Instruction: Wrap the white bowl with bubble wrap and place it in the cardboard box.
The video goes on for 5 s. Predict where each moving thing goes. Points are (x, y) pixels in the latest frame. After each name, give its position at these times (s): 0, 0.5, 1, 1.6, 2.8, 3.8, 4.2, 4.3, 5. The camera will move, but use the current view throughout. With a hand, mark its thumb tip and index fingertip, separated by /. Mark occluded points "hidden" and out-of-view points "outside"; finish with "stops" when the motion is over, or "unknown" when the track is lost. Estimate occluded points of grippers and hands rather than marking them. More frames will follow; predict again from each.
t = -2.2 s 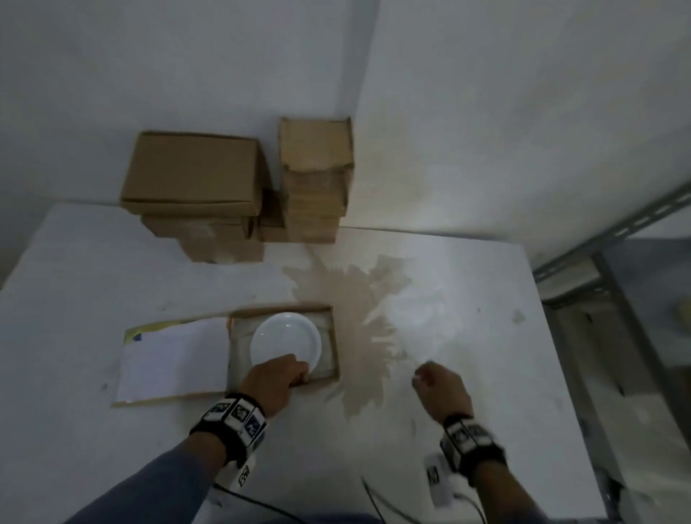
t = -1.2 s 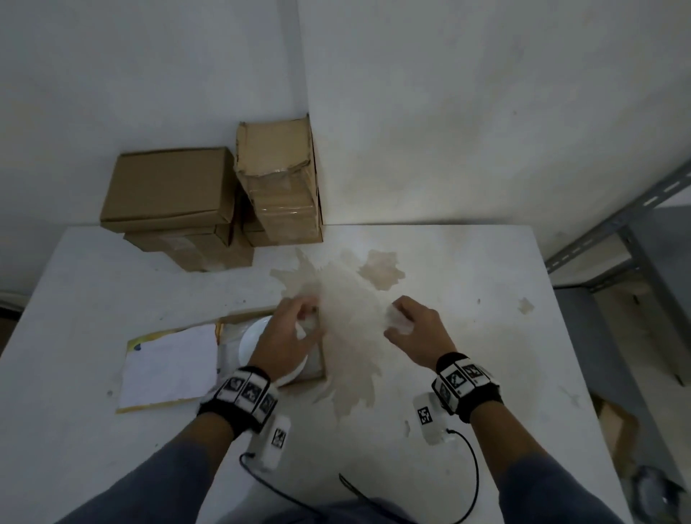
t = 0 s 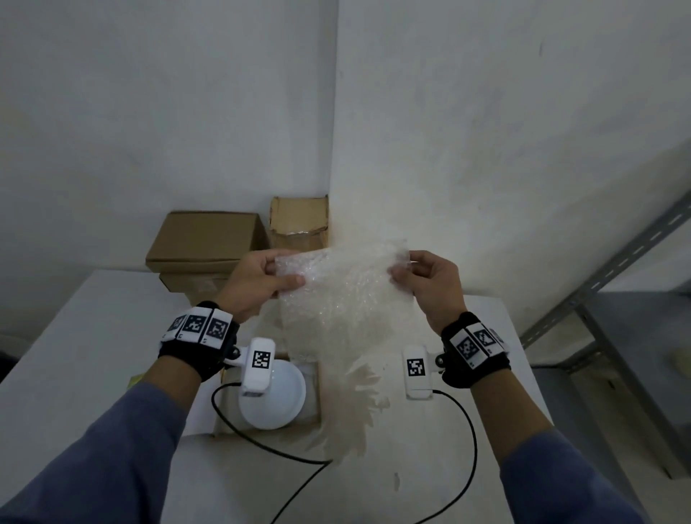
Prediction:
clear bubble wrap sheet: (343, 303) (343, 319) (299, 364) (264, 404) (265, 385) stops
left hand: (303, 283)/(301, 258) (338, 290)/(333, 289) (298, 336)/(293, 334) (224, 373)/(226, 368) (238, 429)/(251, 363) (238, 421)/(257, 359) (249, 428)/(266, 358) (249, 432)/(267, 357) (256, 435)/(268, 359)
right hand: (394, 271)/(396, 259) (364, 281)/(359, 269) (341, 308)/(343, 313) (319, 370)/(315, 378) (293, 423)/(294, 359) (294, 404)/(292, 361) (276, 417)/(282, 356) (272, 416)/(283, 358) (273, 431)/(281, 360)

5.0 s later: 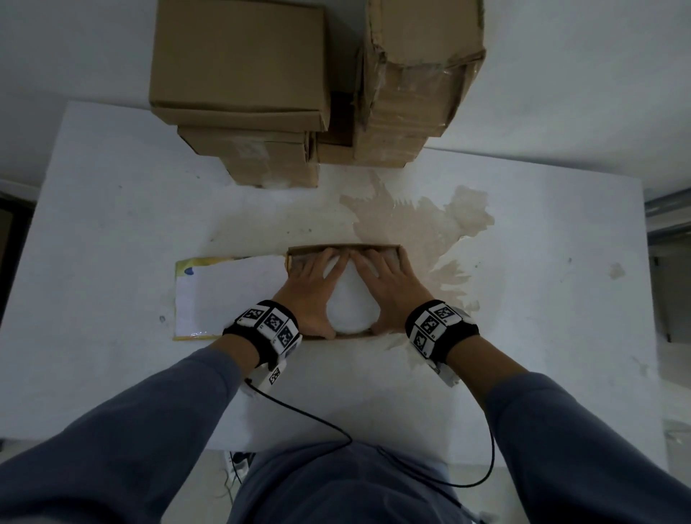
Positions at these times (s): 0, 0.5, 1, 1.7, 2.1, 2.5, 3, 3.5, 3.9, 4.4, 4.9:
left hand: (337, 336)/(343, 253) (347, 339)/(346, 256) (353, 335)/(347, 257) (354, 335)/(344, 257) (347, 342)/(346, 258) (341, 340)/(347, 260) (319, 321)/(329, 256) (317, 322)/(328, 258) (317, 321)/(302, 275) (306, 321)/(307, 279) (218, 317)/(192, 332)
right hand: (357, 335)/(358, 254) (358, 335)/(360, 257) (362, 327)/(361, 260) (365, 324)/(358, 258) (364, 324)/(360, 255) (371, 320)/(359, 253) (380, 309)/(382, 257) (369, 320)/(383, 260) (371, 313)/(390, 260) (373, 319)/(391, 274) (371, 327)/(386, 282)

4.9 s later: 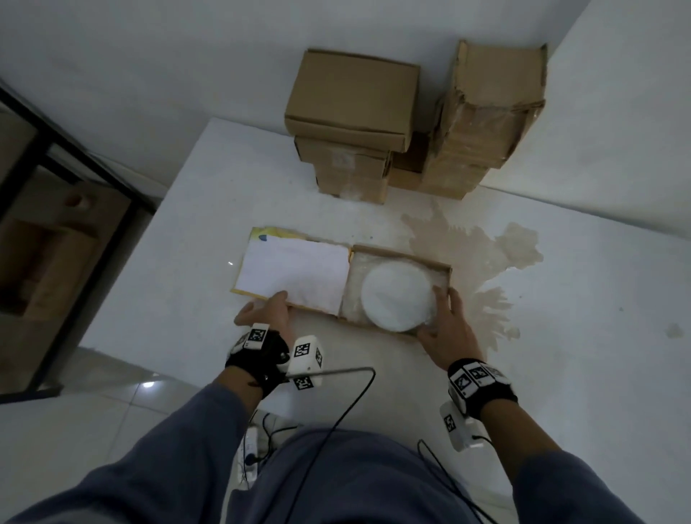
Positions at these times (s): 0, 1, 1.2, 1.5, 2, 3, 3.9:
flat cardboard box with hinged lid: (345, 283) (407, 287) stops
left hand: (286, 288)/(261, 300) (408, 336)/(413, 282) (398, 343)/(426, 269) (396, 339)/(428, 265) (397, 335)/(420, 272) (398, 336)/(416, 274) (396, 338)/(414, 275)
right hand: (414, 326)/(434, 289) (454, 296)/(450, 296) (458, 299)/(455, 300) (458, 298)/(456, 300) (458, 299)/(455, 300) (458, 301)/(451, 301) (470, 307)/(465, 307)

